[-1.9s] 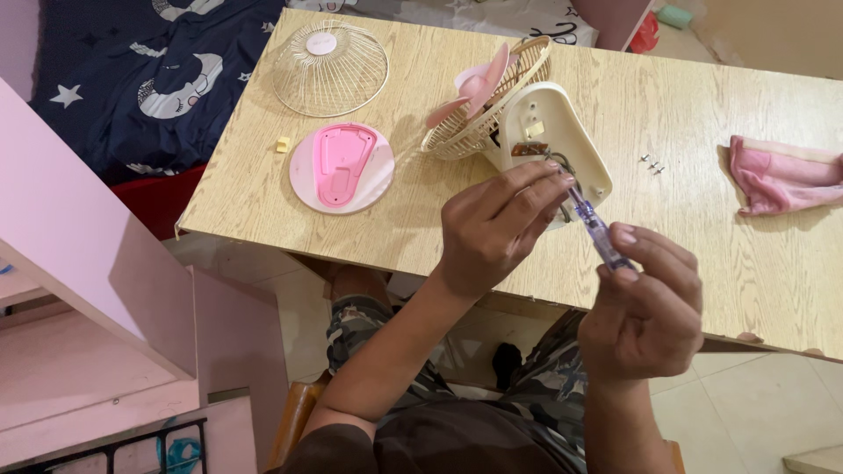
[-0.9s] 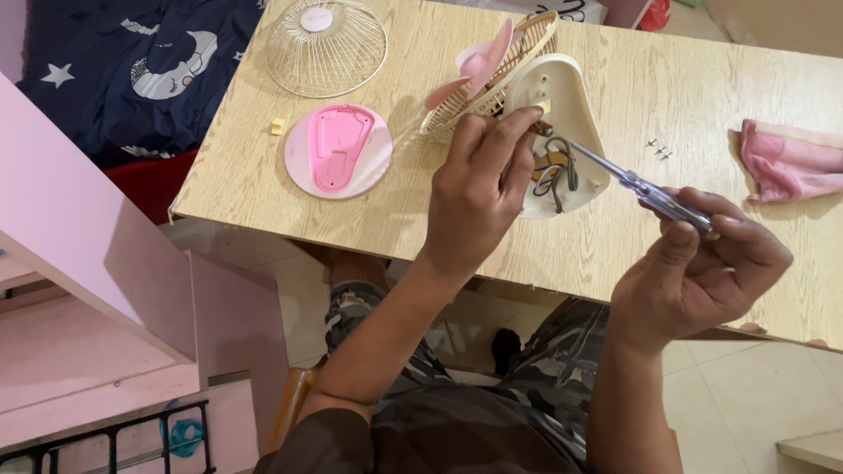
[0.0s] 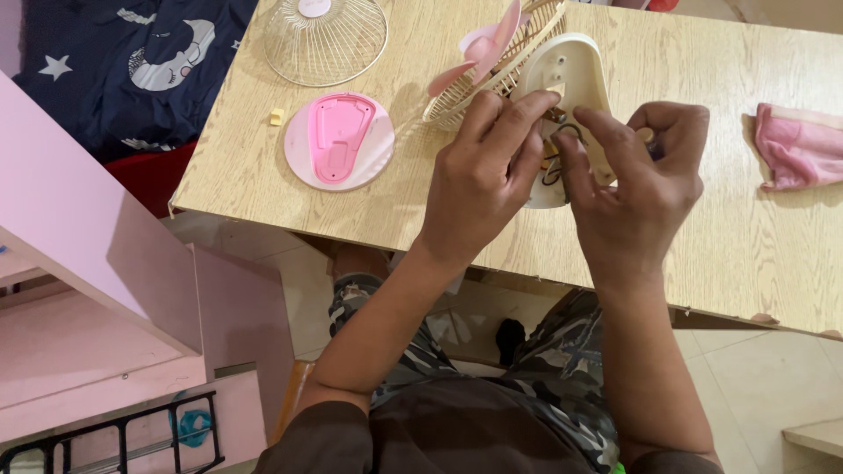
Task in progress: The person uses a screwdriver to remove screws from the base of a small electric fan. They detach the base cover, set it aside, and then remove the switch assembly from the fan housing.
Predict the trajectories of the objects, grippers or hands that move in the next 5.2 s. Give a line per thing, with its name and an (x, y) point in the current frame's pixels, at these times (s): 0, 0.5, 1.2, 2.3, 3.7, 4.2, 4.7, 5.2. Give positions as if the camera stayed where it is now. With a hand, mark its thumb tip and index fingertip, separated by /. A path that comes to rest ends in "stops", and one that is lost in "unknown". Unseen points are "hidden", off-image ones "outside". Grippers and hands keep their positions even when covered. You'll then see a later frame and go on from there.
cream desk fan with pink blades: (524, 82) (522, 79) (523, 82) (526, 88) (523, 96) (524, 96) (510, 129) (516, 87)
small brown switch assembly: (555, 115) (554, 118) (557, 122) (561, 137) (554, 163) (556, 165) (537, 229) (522, 180)
left hand: (538, 129)/(551, 93) (530, 137)/(548, 97) (547, 142)/(553, 100) (552, 155)/(557, 119) (564, 181)/(564, 150) (560, 181)/(563, 149) (525, 238)/(532, 219) (517, 187)/(522, 173)
right hand: (562, 134)/(586, 114) (557, 131)/(570, 116) (563, 131)/(580, 127) (571, 142)/(582, 137) (585, 155)/(587, 155) (569, 163)/(587, 157) (542, 230)/(551, 226) (530, 184)/(539, 180)

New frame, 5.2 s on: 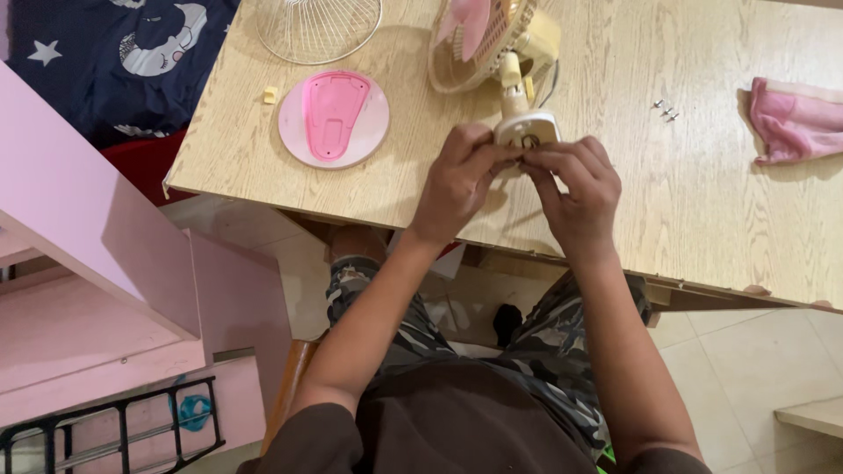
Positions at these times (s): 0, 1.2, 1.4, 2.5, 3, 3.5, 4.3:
clear purple screwdriver: hidden (699, 188) (727, 189) hidden (760, 152) (768, 152) (761, 147)
small brown switch assembly: (516, 158) (584, 188) (612, 189) (659, 116) stops
left hand: (511, 166)/(516, 151) (572, 199)/(581, 180) (604, 198)/(609, 185) (647, 118)/(652, 108) (650, 113)/(650, 109) (647, 112)/(648, 103) (655, 126)/(647, 115)
right hand: (525, 163)/(533, 158) (590, 195)/(600, 185) (618, 198)/(628, 186) (672, 121)/(675, 116) (673, 119)/(677, 115) (672, 125)/(680, 118) (672, 126)/(670, 117)

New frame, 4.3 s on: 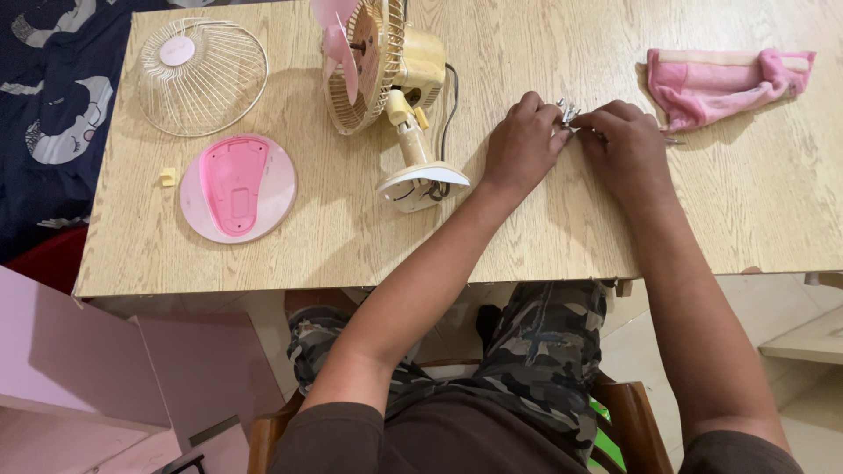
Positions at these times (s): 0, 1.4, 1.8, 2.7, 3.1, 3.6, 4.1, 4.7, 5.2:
clear purple screwdriver: (670, 140) (681, 143) (672, 138) (672, 136) (627, 160) (559, 195) (501, 216) (515, 191) (525, 171)
cream desk fan with pink blades: (398, 104) (398, 104) (398, 104) (398, 104) (398, 104) (398, 104) (385, 117) (380, 151) (368, 141)
small brown switch assembly: (565, 124) (550, 108) (551, 111) (549, 111) (534, 120) stops
left hand: (567, 132)/(557, 121) (542, 118)/(540, 97) (545, 120)/(540, 104) (540, 130)/(536, 95) (539, 187)/(548, 137) (395, 207)/(356, 168) (343, 213)/(339, 193) (314, 243)/(300, 228) (286, 218)/(261, 189)
right hand: (582, 131)/(577, 122) (590, 115)/(597, 106) (577, 114)/(581, 110) (580, 112)/(587, 105) (613, 123)/(603, 108) (468, 209)/(467, 167) (413, 228)/(409, 198) (404, 257)/(397, 223) (421, 180)/(440, 98)

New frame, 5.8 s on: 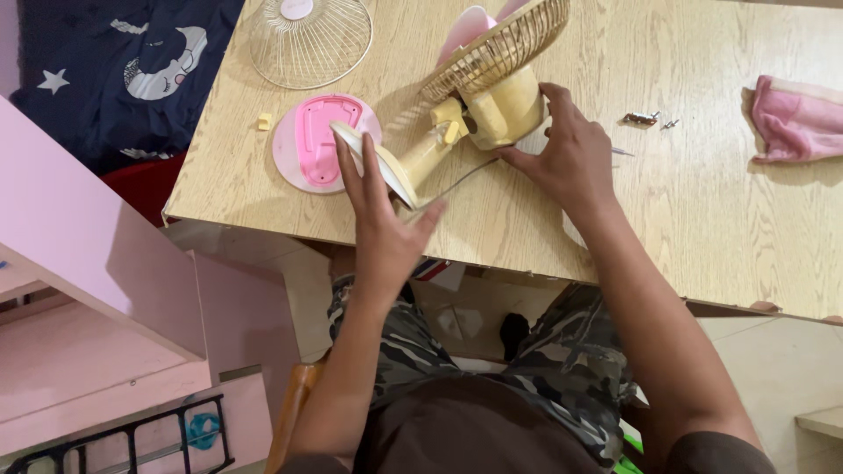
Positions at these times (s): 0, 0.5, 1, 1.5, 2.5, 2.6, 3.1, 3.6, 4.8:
clear purple screwdriver: (616, 150) (641, 161) (639, 166) (647, 162) hidden hidden (636, 153) (609, 170) (678, 164)
cream desk fan with pink blades: (461, 115) (477, 88) (490, 79) (494, 76) stops
left hand: (443, 202)/(363, 133) (394, 145)/(367, 58) (401, 112)/(386, 29) (411, 99)/(402, 31) (549, 138)/(558, 101) (548, 138)/(559, 104) (537, 143)/(538, 113) (564, 179)/(567, 163) (566, 143)/(573, 131)
right hand: (500, 154)/(544, 88) (529, 150)/(563, 103) (533, 147)/(569, 117) (551, 144)/(574, 115) (563, 125)/(570, 111) (562, 124)/(570, 110) (635, 140)/(630, 125) (617, 178)/(624, 164) (620, 158)/(626, 141)

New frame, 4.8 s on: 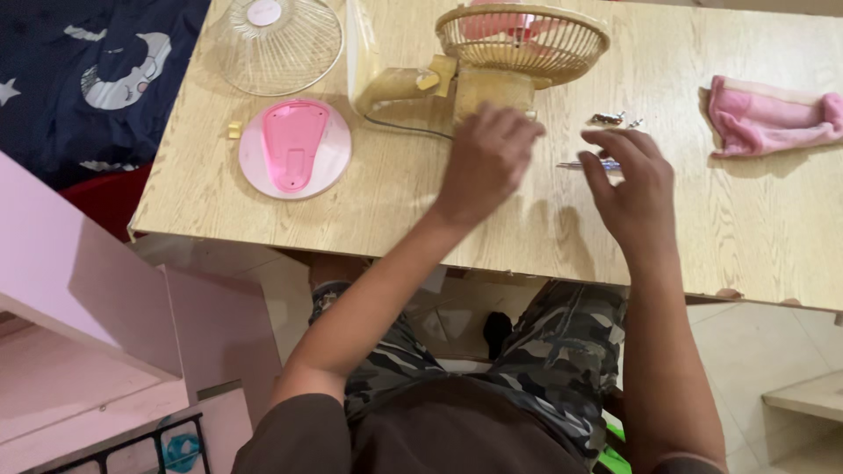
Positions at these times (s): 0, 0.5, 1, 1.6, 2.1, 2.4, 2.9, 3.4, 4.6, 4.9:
small white fan knob: (532, 115) (531, 116) (530, 117) (532, 115) (535, 114) (537, 117) (536, 117) (541, 121) (503, 142) (462, 162)
left hand: (533, 142)/(539, 129) (494, 145)/(498, 90) (487, 144)/(499, 95) (484, 143)/(501, 93) (485, 149)/(505, 95) (484, 147)/(505, 94) (481, 149)/(504, 96) (492, 145)/(498, 104) (501, 152)/(499, 140) (462, 174)/(453, 163)
right hand: (584, 155)/(588, 138) (530, 130)/(534, 106) (534, 127)/(531, 105) (537, 128)/(532, 104) (539, 122)/(536, 104) (532, 131)/(537, 105) (540, 128)/(536, 108) (544, 133)/(553, 126) (511, 154)/(518, 141) (468, 175)/(476, 160)

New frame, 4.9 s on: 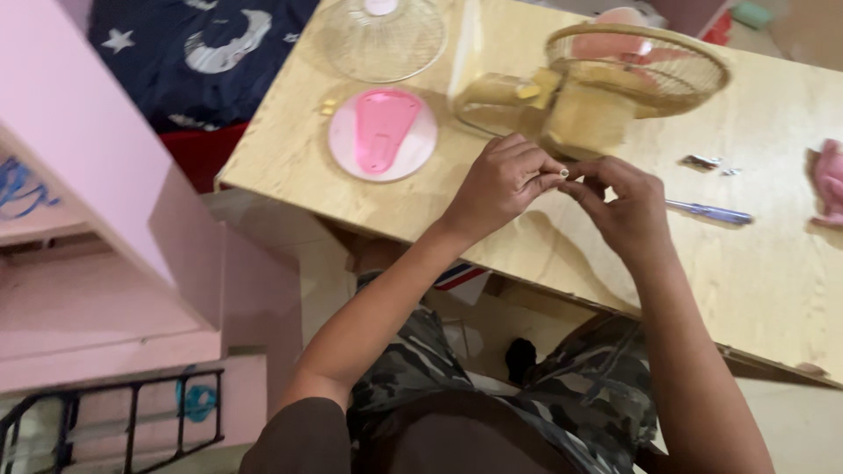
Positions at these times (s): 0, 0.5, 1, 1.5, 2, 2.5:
small white fan knob: (562, 172) (352, 174) (296, 154) (298, 158) (291, 162) hidden
left hand: (561, 184)/(554, 172) (355, 182)/(348, 170) (294, 160)/(288, 153) (296, 164)/(293, 158) (282, 166)/(275, 148) (422, 183)/(436, 180)
right hand: (562, 187)/(574, 174) (363, 182)/(362, 168) (312, 165)/(309, 154) (309, 167)/(308, 156) (339, 178)/(331, 160) (477, 191)/(472, 174)

